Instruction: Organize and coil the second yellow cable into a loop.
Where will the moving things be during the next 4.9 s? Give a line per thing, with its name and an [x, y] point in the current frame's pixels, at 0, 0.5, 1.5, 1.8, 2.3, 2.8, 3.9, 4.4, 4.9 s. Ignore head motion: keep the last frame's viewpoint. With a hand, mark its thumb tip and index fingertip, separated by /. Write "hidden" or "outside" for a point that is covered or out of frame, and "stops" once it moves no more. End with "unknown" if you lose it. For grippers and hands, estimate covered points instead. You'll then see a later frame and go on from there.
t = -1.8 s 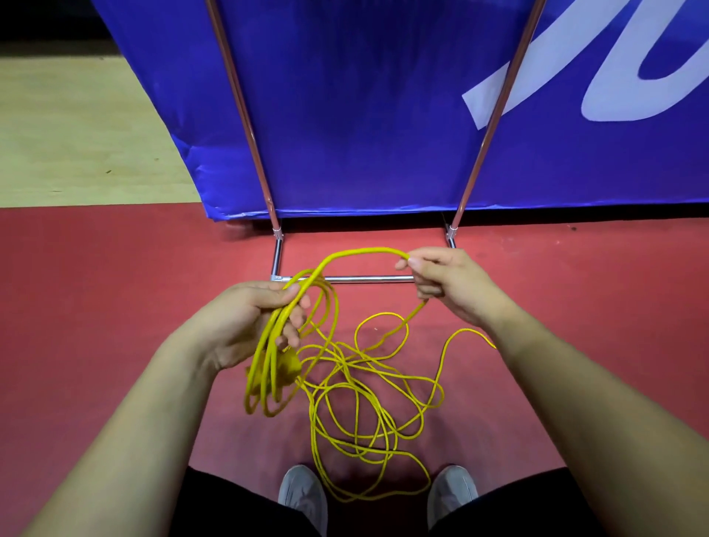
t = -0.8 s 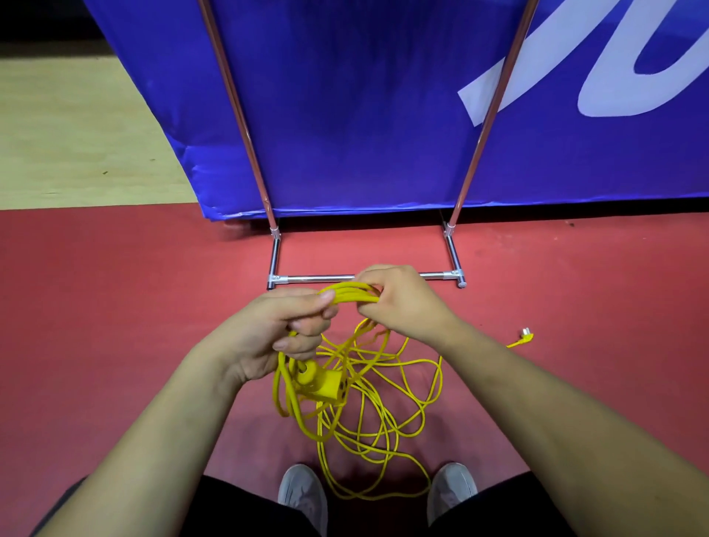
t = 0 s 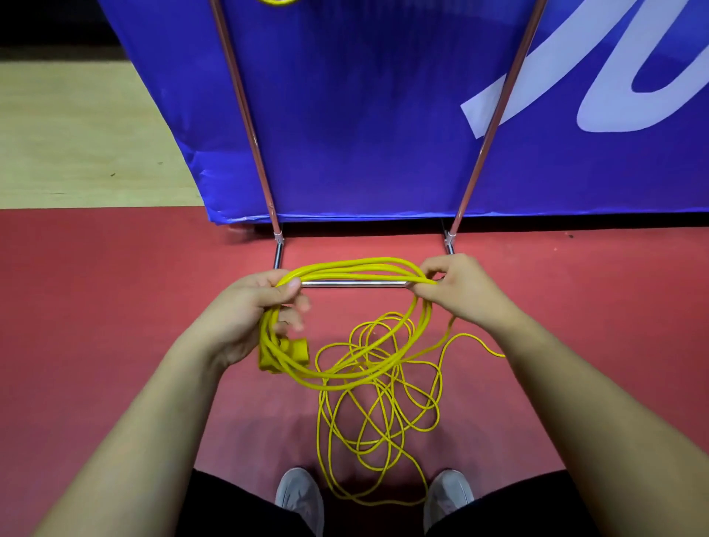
yellow extension cable: [338, 371] [337, 372] [326, 359] [332, 370] [321, 372] [322, 363] [330, 362] [328, 363] [347, 382]
left hand: [305, 285]/[306, 292] [318, 272]/[311, 307] [329, 282]/[327, 308] [321, 270]/[316, 291] [341, 301]/[346, 327] [336, 298]/[338, 318] [326, 295]/[329, 316] [329, 300]/[340, 320] [339, 299]/[348, 319]
right hand: [414, 288]/[417, 291] [407, 281]/[409, 285] [363, 323]/[377, 336] [391, 316]/[398, 317] [369, 310]/[377, 312] [400, 298]/[400, 302] [392, 302]/[392, 310] [386, 306]/[385, 306] [375, 309]/[381, 294]

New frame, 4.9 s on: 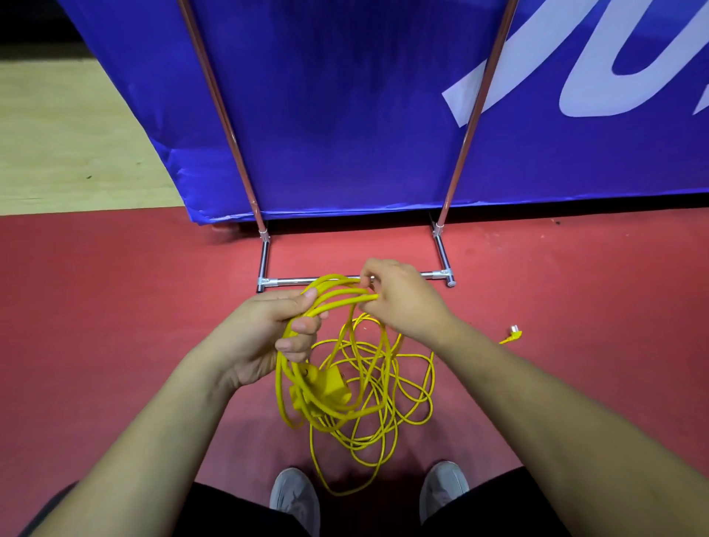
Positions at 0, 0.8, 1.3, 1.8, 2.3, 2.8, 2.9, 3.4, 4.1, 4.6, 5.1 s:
yellow extension cable: [330, 382] [315, 360] [290, 348] [323, 353] [304, 376] [314, 360] [316, 369] [303, 370] [320, 370] [317, 387] [310, 381]
left hand: [318, 296]/[328, 317] [293, 273]/[291, 292] [289, 278]/[290, 297] [291, 268]/[300, 277] [317, 308]/[323, 321] [314, 285]/[324, 294] [306, 286]/[316, 296] [297, 304]/[315, 311] [299, 295]/[320, 296] [324, 315]/[330, 324] [317, 322]/[334, 332]
right hand: [359, 305]/[364, 289] [398, 306]/[407, 305] [384, 302]/[391, 308] [368, 304]/[376, 308] [341, 306]/[344, 309] [338, 285]/[353, 297] [354, 306]/[372, 307] [383, 272]/[376, 281] [375, 273]/[373, 287] [350, 310]/[359, 315] [350, 300]/[345, 300]

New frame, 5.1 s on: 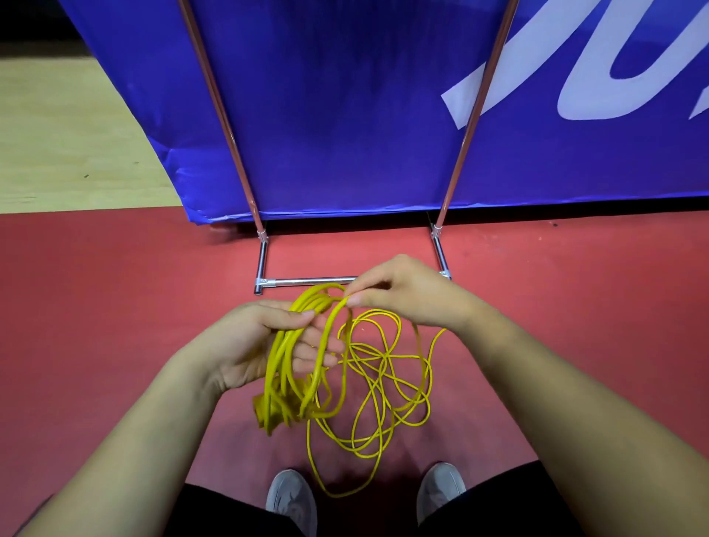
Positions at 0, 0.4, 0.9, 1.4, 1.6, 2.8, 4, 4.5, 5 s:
yellow extension cable: [308, 382] [311, 366] [312, 374] [312, 356] [301, 366] [288, 345] [292, 329] [312, 356] [296, 351]
left hand: [316, 323]/[333, 333] [309, 313]/[313, 315] [309, 309]/[333, 316] [295, 287]/[303, 296] [314, 313]/[332, 314] [312, 272]/[315, 274] [292, 265]/[295, 263] [331, 307]/[338, 304] [306, 285]/[324, 285]
right hand: [349, 301]/[344, 301] [376, 320]/[396, 323] [364, 298]/[361, 297] [392, 293]/[408, 302] [408, 278]/[416, 291] [354, 330]/[356, 337] [392, 276]/[389, 273] [353, 270]/[350, 272] [391, 250]/[381, 251]

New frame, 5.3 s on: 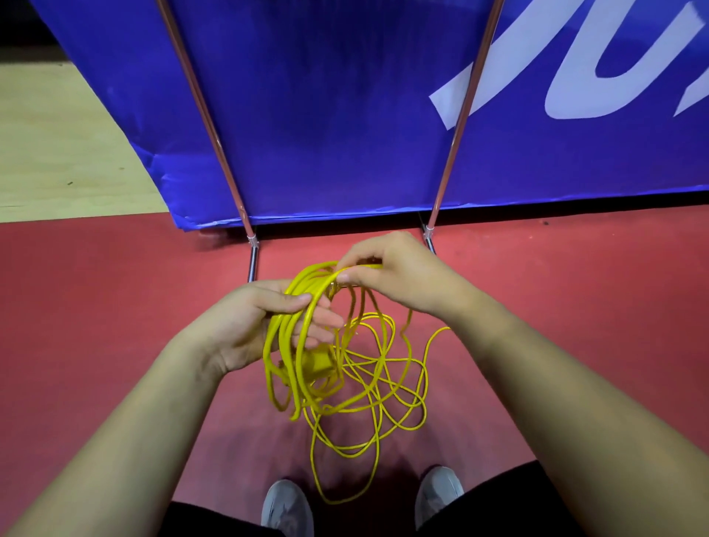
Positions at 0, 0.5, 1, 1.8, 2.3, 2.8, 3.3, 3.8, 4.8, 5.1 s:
yellow extension cable: [319, 363] [301, 343] [267, 327] [274, 345] [298, 364] [301, 358] [279, 372] [278, 362] [305, 373] [294, 340]
left hand: [318, 308]/[332, 310] [273, 261]/[283, 268] [256, 249]/[270, 243] [287, 288]/[285, 289] [307, 299]/[307, 299] [294, 283]/[279, 284] [311, 314]/[303, 317] [301, 295]/[310, 306] [322, 316]/[320, 315] [268, 262]/[270, 269]
right hand: [339, 277]/[334, 278] [388, 303]/[403, 305] [391, 298]/[398, 304] [373, 270]/[372, 268] [315, 295]/[327, 293] [324, 308]/[340, 281] [373, 297]/[377, 296] [365, 274]/[359, 275] [327, 295]/[324, 290] [397, 314]/[405, 314]

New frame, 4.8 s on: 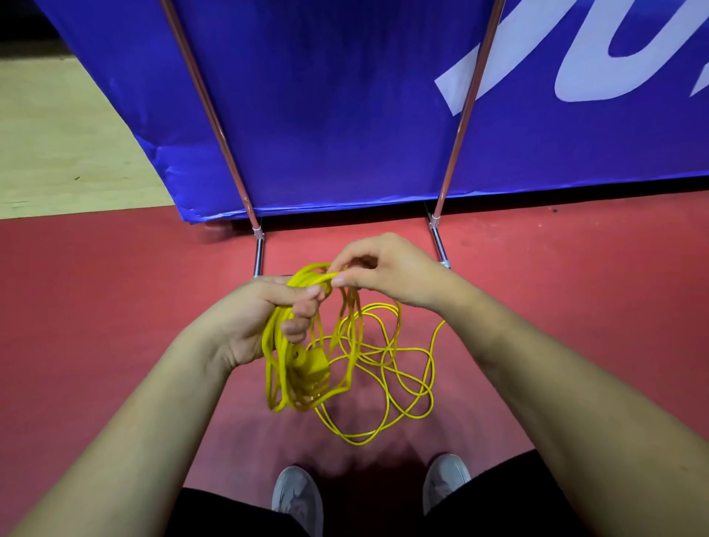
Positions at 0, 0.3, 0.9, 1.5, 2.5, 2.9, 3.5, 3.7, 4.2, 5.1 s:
yellow extension cable: [312, 360] [300, 328] [277, 330] [292, 350] [307, 362] [287, 348] [308, 362] [314, 356] [295, 356] [278, 330]
left hand: [328, 303]/[326, 302] [273, 249]/[275, 257] [303, 268]/[309, 275] [303, 272]/[315, 287] [319, 295]/[331, 307] [289, 272]/[302, 285] [317, 284]/[327, 303] [315, 280]/[313, 288] [305, 291]/[316, 295] [297, 269]/[307, 275]
right hand: [333, 282]/[330, 278] [403, 302]/[411, 302] [331, 306]/[336, 319] [376, 257]/[375, 266] [330, 272]/[339, 283] [378, 262]/[374, 265] [332, 282]/[330, 285] [341, 304]/[353, 279] [397, 293]/[412, 295] [339, 313]/[338, 314]

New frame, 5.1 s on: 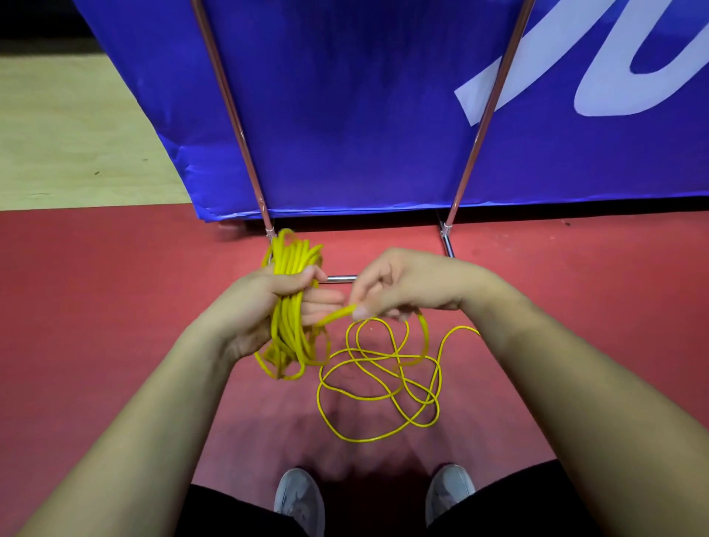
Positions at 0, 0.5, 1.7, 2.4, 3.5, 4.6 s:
yellow extension cable: [297, 332] [310, 341] [319, 357] [307, 356] [292, 326] [318, 345]
left hand: [319, 273]/[328, 279] [325, 278]/[332, 288] [330, 303]/[345, 311] [332, 302]/[346, 312] [295, 250]/[312, 249] [335, 295]/[347, 298]
right hand: [358, 318]/[356, 319] [402, 266]/[400, 263] [365, 296]/[366, 300] [370, 287]/[363, 284] [415, 290]/[423, 295] [371, 265]/[367, 269]

